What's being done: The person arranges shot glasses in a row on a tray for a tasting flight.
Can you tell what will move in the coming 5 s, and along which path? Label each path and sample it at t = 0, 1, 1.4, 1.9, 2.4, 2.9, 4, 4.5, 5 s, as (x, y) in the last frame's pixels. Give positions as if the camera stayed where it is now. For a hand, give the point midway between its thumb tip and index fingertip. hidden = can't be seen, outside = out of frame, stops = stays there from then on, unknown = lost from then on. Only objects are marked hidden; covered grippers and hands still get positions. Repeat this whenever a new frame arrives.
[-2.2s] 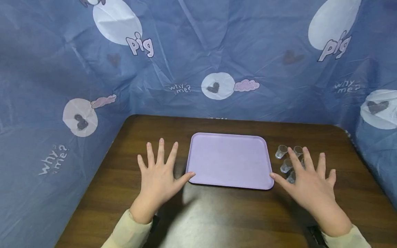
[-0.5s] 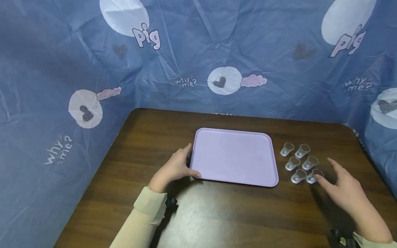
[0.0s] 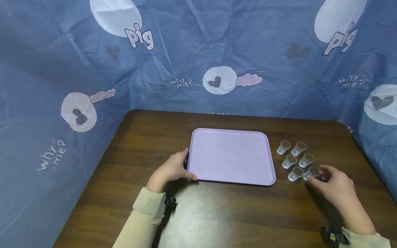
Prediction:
clear shot glass: (311, 174) (311, 173) (315, 174) (319, 168) (299, 162) (264, 159) (218, 155) (207, 153) (204, 153)
right hand: (306, 169) (301, 171) (304, 172) (307, 165) (288, 159) (255, 159) (212, 154) (203, 153) (199, 153)

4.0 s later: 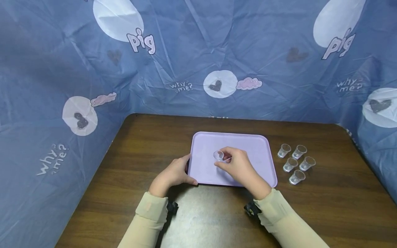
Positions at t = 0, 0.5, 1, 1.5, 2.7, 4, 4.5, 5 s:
clear shot glass: (219, 158) (208, 157) (205, 157) stops
right hand: (213, 157) (204, 156) (200, 156) (199, 157) (209, 149) (262, 144) (281, 152) (292, 161)

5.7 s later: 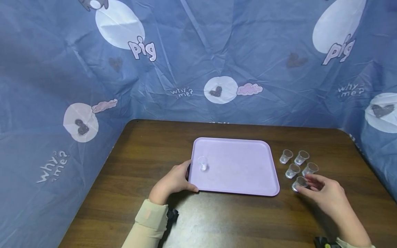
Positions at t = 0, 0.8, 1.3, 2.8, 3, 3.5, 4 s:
clear shot glass: (300, 184) (299, 183) (302, 183) (270, 171) (262, 170) (244, 167) (229, 165)
right hand: (293, 179) (292, 181) (293, 180) (263, 168) (255, 168) (239, 166) (225, 163)

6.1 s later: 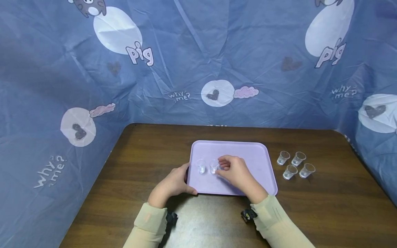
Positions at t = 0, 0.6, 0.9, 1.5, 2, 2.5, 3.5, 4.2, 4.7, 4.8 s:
right hand: (214, 164) (223, 162) (227, 162) (239, 161) (252, 161) (264, 161) (283, 163) (286, 165) (284, 168) (284, 169)

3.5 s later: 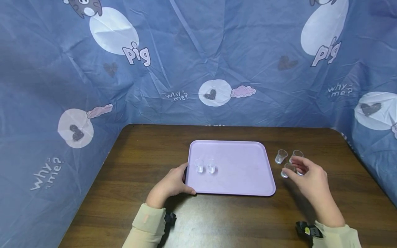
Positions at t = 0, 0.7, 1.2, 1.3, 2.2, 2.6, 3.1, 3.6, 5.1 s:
clear shot glass: (288, 170) (288, 170) (288, 171) (288, 171) (288, 170) (283, 168) (267, 165) (247, 166) (225, 167)
right hand: (281, 161) (283, 163) (282, 167) (282, 168) (280, 169) (276, 167) (261, 164) (243, 165) (221, 166)

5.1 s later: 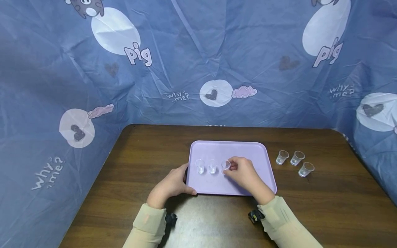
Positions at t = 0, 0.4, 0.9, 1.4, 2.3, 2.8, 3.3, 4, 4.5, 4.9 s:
right hand: (222, 166) (221, 166) (225, 164) (236, 162) (262, 156) (276, 155) (293, 156) (303, 159) (302, 164) (299, 167)

